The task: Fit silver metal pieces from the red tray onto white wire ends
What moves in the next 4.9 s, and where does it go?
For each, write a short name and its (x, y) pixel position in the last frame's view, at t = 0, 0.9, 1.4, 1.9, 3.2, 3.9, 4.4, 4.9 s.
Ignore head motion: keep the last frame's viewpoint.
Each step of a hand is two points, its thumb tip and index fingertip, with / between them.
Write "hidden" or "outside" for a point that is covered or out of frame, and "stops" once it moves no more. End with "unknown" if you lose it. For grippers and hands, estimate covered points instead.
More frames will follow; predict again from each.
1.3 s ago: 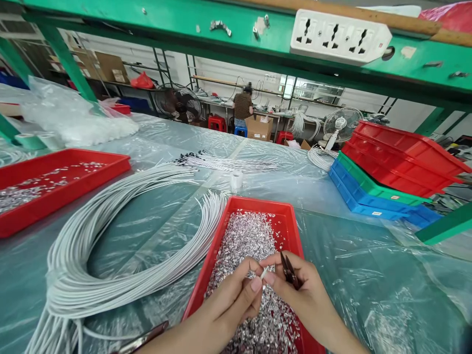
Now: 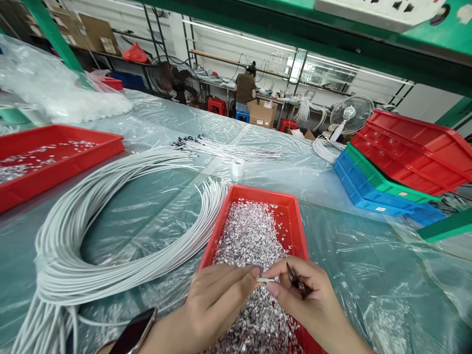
small dark snips: (297, 281) (281, 281) (289, 287) (283, 286) (295, 277) stops
white wire: (114, 324) (134, 318) (132, 317) (136, 311) (137, 318) (137, 319) (141, 318) (144, 316)
left hand: (248, 286)/(261, 286) (260, 284)/(256, 313) (258, 287)/(256, 311) (254, 293)/(263, 290) (257, 288)/(259, 308) (258, 296)/(263, 296) (258, 282)/(259, 302) (261, 283)/(260, 317)
right hand: (266, 284)/(264, 285) (272, 286)/(258, 288) (270, 293)/(257, 285) (266, 298)/(255, 285) (264, 295)/(271, 290) (270, 299)/(277, 294) (268, 292)/(280, 293) (269, 291)/(278, 290)

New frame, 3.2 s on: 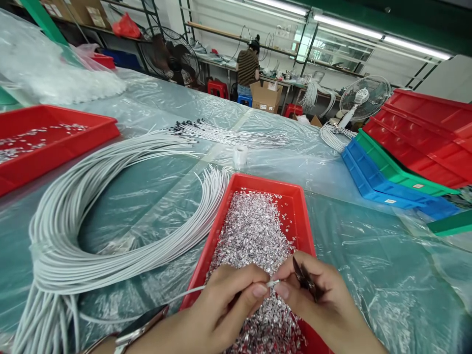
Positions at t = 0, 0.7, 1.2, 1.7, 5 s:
small dark snips: (305, 278) (308, 276) (305, 274) (305, 275) (338, 242)
white wire: (129, 319) (132, 318) (137, 317) (141, 314) hidden
left hand: (262, 286)/(264, 308) (262, 294)/(269, 295) (263, 280)/(264, 301) (267, 282)/(266, 318) unknown
right hand: (271, 296)/(279, 291) (276, 299)/(285, 295) (274, 292)/(288, 294) (275, 290)/(285, 290) (317, 237)/(330, 253)

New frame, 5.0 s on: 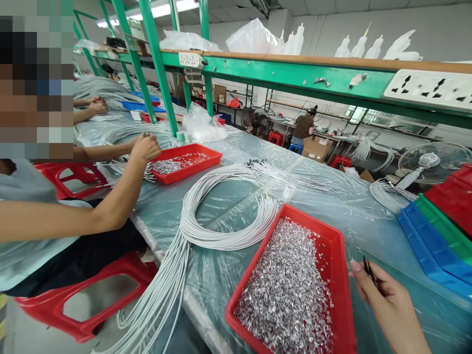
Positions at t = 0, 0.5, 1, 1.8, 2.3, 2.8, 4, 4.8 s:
small dark snips: (371, 274) (365, 273) (361, 272) (345, 273) (337, 286) (334, 284) hidden (345, 283)
white wire: hidden hidden hidden (251, 250) (251, 245) (253, 245) (256, 244) (260, 244)
right hand: (351, 263)/(363, 285) (346, 262)/(360, 286) (345, 258)/(350, 279) (328, 262)/(334, 278) (323, 281)/(315, 282) (322, 279)/(312, 280) (310, 269)/(304, 277) (317, 285)/(326, 286)

